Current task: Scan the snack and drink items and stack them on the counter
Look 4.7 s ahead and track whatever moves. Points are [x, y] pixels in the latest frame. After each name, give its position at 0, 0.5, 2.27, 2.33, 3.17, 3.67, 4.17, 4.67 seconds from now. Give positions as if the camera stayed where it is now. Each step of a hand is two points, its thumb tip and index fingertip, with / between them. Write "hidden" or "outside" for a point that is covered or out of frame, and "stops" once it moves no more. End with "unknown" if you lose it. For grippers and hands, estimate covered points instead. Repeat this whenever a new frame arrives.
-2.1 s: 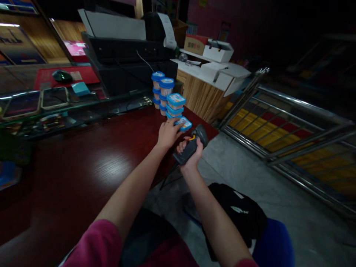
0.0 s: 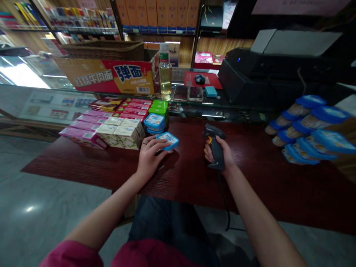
black handheld barcode scanner: [215, 145] [216, 146] hidden [337, 195] [214, 139] stops
rectangular snack tub with light blue lid: [167, 142] [149, 144] hidden [152, 139] stops
rectangular snack tub with light blue lid: [332, 142] [332, 142] [330, 138] [306, 138] [187, 121] [190, 121] [151, 110] [152, 113]
left hand: [170, 149]/[171, 144] [149, 155]/[157, 144] [325, 143]/[320, 134] [302, 140]/[295, 131] [185, 123]/[184, 117] [187, 125]/[188, 120] [154, 119]/[156, 112] [153, 123]/[155, 113]

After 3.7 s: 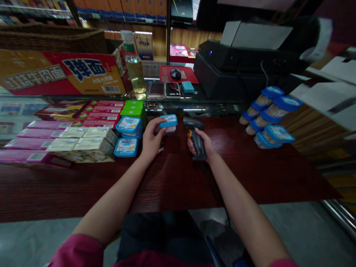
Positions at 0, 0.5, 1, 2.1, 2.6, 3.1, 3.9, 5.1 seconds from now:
black handheld barcode scanner: [196, 138] [197, 139] [196, 137] [213, 136] [297, 177] [292, 175] [205, 150] [208, 152]
rectangular snack tub with light blue lid: [168, 123] [118, 117] [122, 119] [124, 117] stops
rectangular snack tub with light blue lid: [278, 135] [278, 135] [278, 135] [278, 135] [278, 135] [274, 131] [168, 125] [114, 148]
left hand: [165, 128]/[165, 122] [124, 127]/[125, 118] [124, 130]/[125, 118] [159, 131]/[159, 116] [263, 146]/[268, 130] [269, 136]/[270, 130] [165, 125]/[163, 118] [124, 159]/[123, 154]
right hand: [194, 128]/[189, 135] [196, 128]/[191, 136] [194, 128]/[189, 135] [215, 125]/[207, 132] [309, 171]/[289, 170] [305, 170]/[288, 169] [204, 139]/[197, 146] [206, 143]/[200, 149]

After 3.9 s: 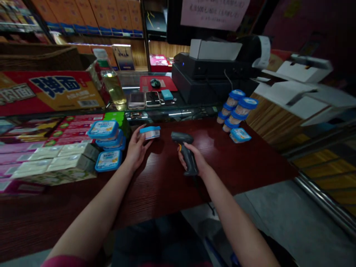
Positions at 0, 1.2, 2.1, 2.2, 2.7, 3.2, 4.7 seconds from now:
black handheld barcode scanner: [186, 152] [188, 154] [225, 155] [240, 158] [262, 162] [233, 160] [179, 152]
rectangular snack tub with light blue lid: [150, 133] [94, 162] [100, 159] stops
rectangular snack tub with light blue lid: [240, 136] [240, 136] [240, 136] [240, 136] [240, 135] [182, 137] [109, 154]
left hand: [146, 134]/[144, 127] [104, 173]/[102, 168] [183, 162]/[193, 154] [198, 154]/[207, 145] [244, 142]/[242, 131] [178, 134]/[182, 134] [114, 166]/[100, 159]
right hand: [184, 142]/[179, 149] [185, 146]/[181, 151] [227, 146]/[220, 152] [242, 149]/[234, 154] [272, 154]/[259, 157] [233, 151]/[225, 156] [177, 142]/[173, 148]

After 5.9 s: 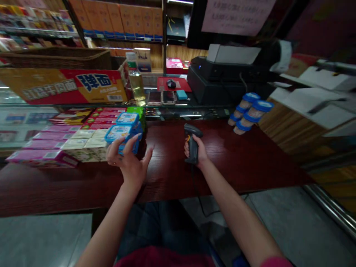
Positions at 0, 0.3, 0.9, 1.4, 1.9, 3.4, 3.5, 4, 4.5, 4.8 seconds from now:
black handheld barcode scanner: [192, 142] [215, 141] [276, 141] [273, 139] [253, 147] [191, 139] [191, 139] [192, 139] [197, 137] [231, 139]
round snack cup with blue lid: [259, 109] [259, 109] [259, 109] [262, 107] [202, 121] [156, 126] [156, 125] [151, 119] stops
right hand: [193, 134]/[188, 139] [217, 133]/[211, 138] [285, 133]/[273, 137] [280, 132]/[268, 134] [252, 136]/[244, 141] [187, 131]/[184, 138] [188, 131]/[184, 138] [187, 131]/[184, 137] [195, 129]/[191, 134] [234, 131]/[227, 135]

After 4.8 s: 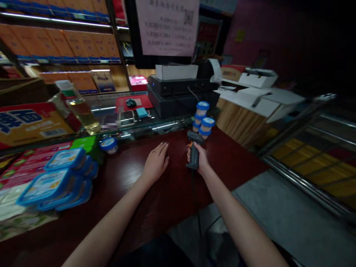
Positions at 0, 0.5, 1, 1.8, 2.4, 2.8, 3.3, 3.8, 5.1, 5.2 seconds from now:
black handheld barcode scanner: [194, 150] [221, 148] [220, 149] [157, 153] [158, 153] [158, 153] [158, 153] [158, 153] [222, 148] [222, 148]
round snack cup with blue lid: [207, 125] [207, 125] [192, 128] [131, 145] [122, 141] [108, 138] stops
left hand: [167, 156]/[169, 144] [210, 129]/[205, 116] [195, 130]/[185, 120] [130, 145]/[127, 143] [124, 147]/[117, 138] [111, 142]/[98, 132] [110, 140]/[99, 129] [109, 147]/[102, 133] [210, 136]/[204, 128] [211, 137]/[205, 128]
right hand: [194, 141]/[190, 146] [225, 140]/[219, 144] [222, 139]/[215, 144] [153, 146]/[149, 154] [154, 146]/[151, 153] [153, 147]/[151, 153] [153, 146]/[151, 152] [153, 146]/[151, 153] [226, 141]/[221, 143] [226, 141]/[220, 142]

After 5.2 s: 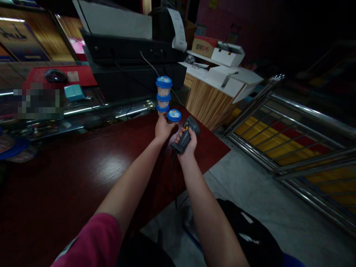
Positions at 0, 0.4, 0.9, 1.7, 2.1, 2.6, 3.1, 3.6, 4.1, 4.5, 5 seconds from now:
black handheld barcode scanner: [186, 136] [185, 139] [103, 162] [83, 160] [91, 157] [92, 157] [89, 157] [125, 142] [183, 122] [185, 116] [183, 117]
round snack cup with blue lid: [174, 117] [161, 127] [29, 159] [23, 156] outside outside outside outside stops
round snack cup with blue lid: [164, 86] [164, 86] [164, 86] [164, 86] [164, 86] [164, 86] [164, 86] [164, 86] [164, 86] [163, 87] [150, 85]
left hand: [176, 123]/[169, 113] [163, 130]/[158, 121] [32, 155]/[48, 152] [22, 155]/[35, 150] outside outside outside [82, 135]/[69, 115] [162, 117]/[155, 104] [165, 93]/[152, 81] [160, 94]/[138, 74]
right hand: [189, 127]/[183, 129] [186, 128]/[181, 133] [94, 153]/[91, 162] [73, 154]/[72, 163] [82, 150]/[78, 159] [81, 149]/[79, 157] [78, 150]/[77, 158] [118, 134]/[117, 139] [184, 111]/[179, 116] [186, 108]/[181, 111] [184, 108]/[179, 112]

